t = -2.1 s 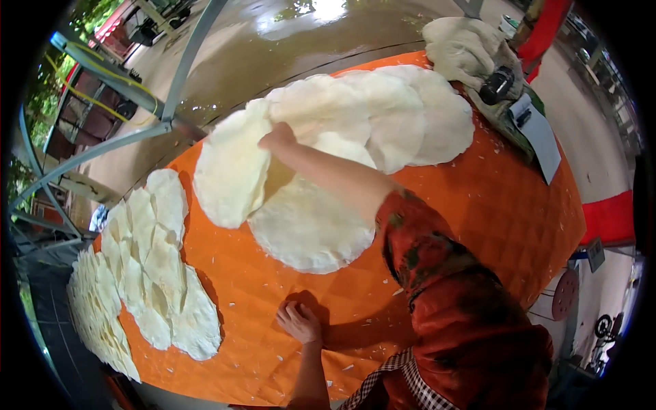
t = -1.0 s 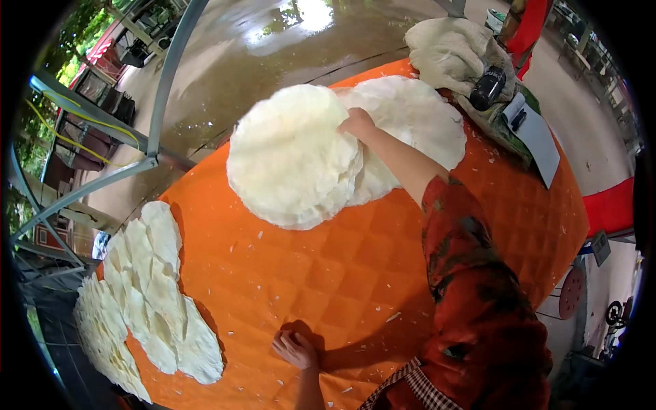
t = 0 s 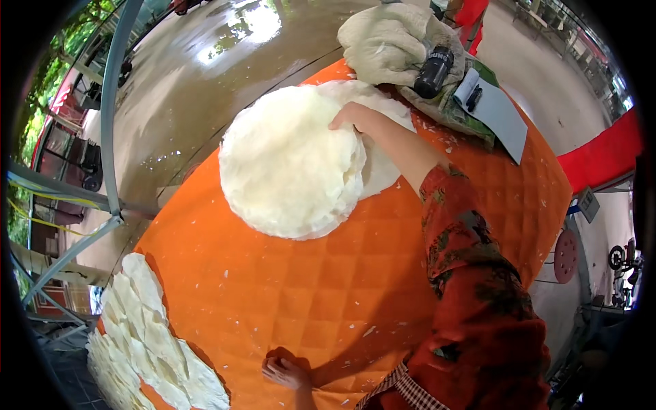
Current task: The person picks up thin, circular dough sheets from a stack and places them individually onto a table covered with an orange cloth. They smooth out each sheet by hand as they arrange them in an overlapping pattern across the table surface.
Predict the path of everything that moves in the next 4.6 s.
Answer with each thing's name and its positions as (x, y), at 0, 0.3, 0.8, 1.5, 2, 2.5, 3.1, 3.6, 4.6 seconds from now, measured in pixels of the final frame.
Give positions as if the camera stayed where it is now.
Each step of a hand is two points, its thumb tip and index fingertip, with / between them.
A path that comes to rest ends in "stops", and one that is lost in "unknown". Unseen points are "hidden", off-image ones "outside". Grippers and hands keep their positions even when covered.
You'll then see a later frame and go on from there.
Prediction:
stack of round white dough sheets: (290, 162) (351, 130) (350, 135) (253, 295) (325, 357) (324, 365) (323, 358) (327, 352) (332, 346)
thin round dough sheet: hidden hidden hidden hidden (325, 357) (324, 365) (322, 358) (296, 381) (236, 234)
left hand: (282, 359)/(277, 360) (281, 356)/(276, 357) (282, 360)/(276, 360) (284, 348)/(277, 347) (276, 388)/(284, 378) (328, 409)/(326, 401) (346, 399)/(340, 391) (337, 384)/(342, 388) (351, 383)/(355, 387)
right hand: (331, 127)/(331, 121) (396, 107)/(403, 98) (394, 102)/(390, 103) (374, 332)/(367, 290) (376, 394)/(375, 395) (355, 396)/(346, 393) (345, 382)/(344, 380) (270, 384)/(267, 379) (39, 126)/(44, 109)

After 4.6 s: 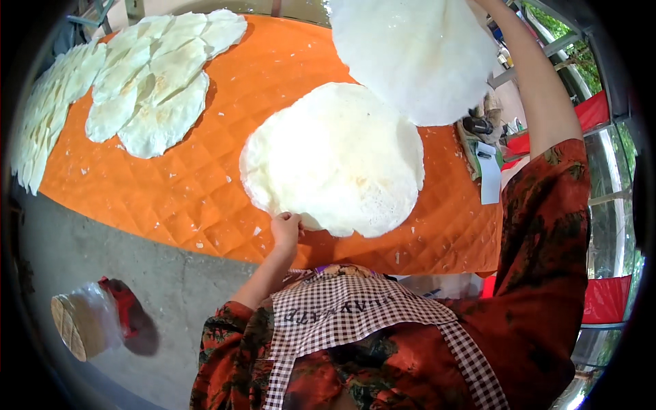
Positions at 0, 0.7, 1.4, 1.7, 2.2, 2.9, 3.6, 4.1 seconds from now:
stack of round white dough sheets: (332, 162) (312, 166) (313, 164) stops
thin round dough sheet: (412, 53) (360, 63) (313, 164) hidden hidden hidden hidden hidden
left hand: (297, 216)/(299, 222) (293, 217)/(293, 224) (301, 218)/(302, 215) (302, 215)/(303, 212) (305, 211)/(306, 208) (296, 217)/(295, 214) (306, 223)/(301, 218) (309, 225)/(303, 219)
right hand: outside (366, 106)/(367, 104) (337, 204)/(337, 199) (339, 204)/(335, 199) (326, 207)/(325, 202) (356, 197)/(350, 195) (350, 209)/(345, 205) (344, 205)/(338, 197)

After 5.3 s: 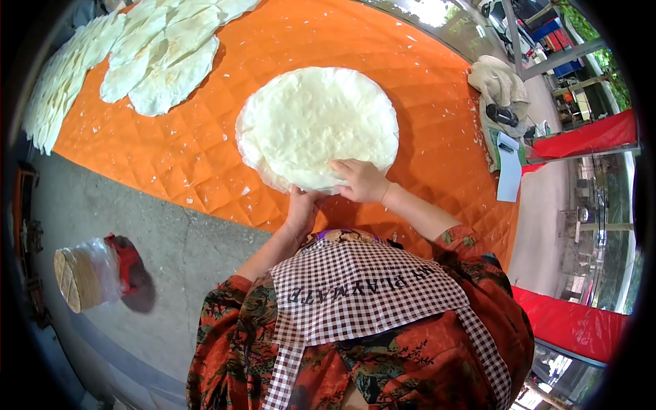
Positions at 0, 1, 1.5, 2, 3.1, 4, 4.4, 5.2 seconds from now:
left hand: (321, 191)/(313, 173) (318, 183)/(318, 176) (316, 178)/(317, 169) (285, 183)/(284, 187) (291, 180)/(280, 163) (287, 179)/(290, 178) (285, 184)/(290, 181) (286, 180)/(293, 172)
right hand: (339, 185)/(332, 164) (345, 169)/(344, 169) (360, 142)/(361, 146) (334, 159)/(325, 158) (334, 158)/(328, 156) outside (346, 63)/(344, 49) (337, 178)/(328, 164)

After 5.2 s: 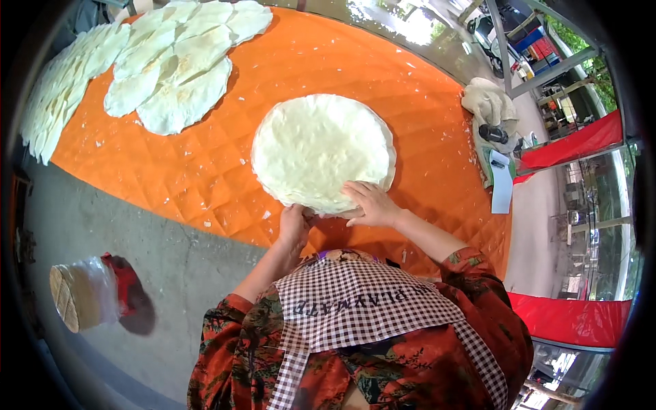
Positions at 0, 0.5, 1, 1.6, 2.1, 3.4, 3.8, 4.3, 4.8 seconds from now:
stack of round white dough sheets: (323, 154) (327, 113) (327, 156) (341, 153) (373, 163) stops
small bunch of browned dough sheets: hidden (318, 105) (336, 147) (373, 142) (351, 181) (375, 386) (383, 383) (377, 375) (395, 376)
left hand: (304, 203)/(311, 196) (263, 177)/(270, 165) (280, 181)/(279, 174) (260, 169)/(268, 171) (256, 135)/(269, 148) (384, 340)/(388, 340) (382, 349)/(385, 351) (380, 345)/(385, 340) (350, 353)/(363, 361)
right hand: (354, 201)/(346, 189) (390, 78)/(381, 65) (383, 161)/(377, 160) (373, 163)/(369, 155) (344, 194)/(357, 182) (319, 365)/(318, 363) (312, 369)/(310, 366) (303, 380)/(305, 369) (362, 378)/(368, 391)

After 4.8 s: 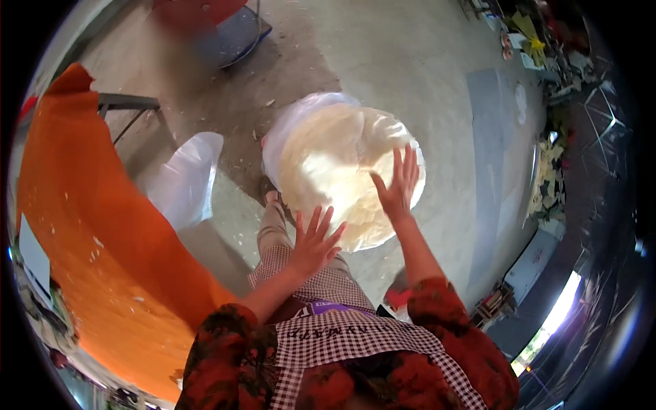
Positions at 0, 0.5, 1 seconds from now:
small bunch of browned dough sheets: (351, 179) (351, 208) (332, 372)
left hand: (336, 248)/(342, 221) (329, 272)/(321, 265) (285, 373)/(284, 369)
right hand: (372, 174)/(396, 147) (358, 151)/(368, 126) (272, 380)/(263, 379)

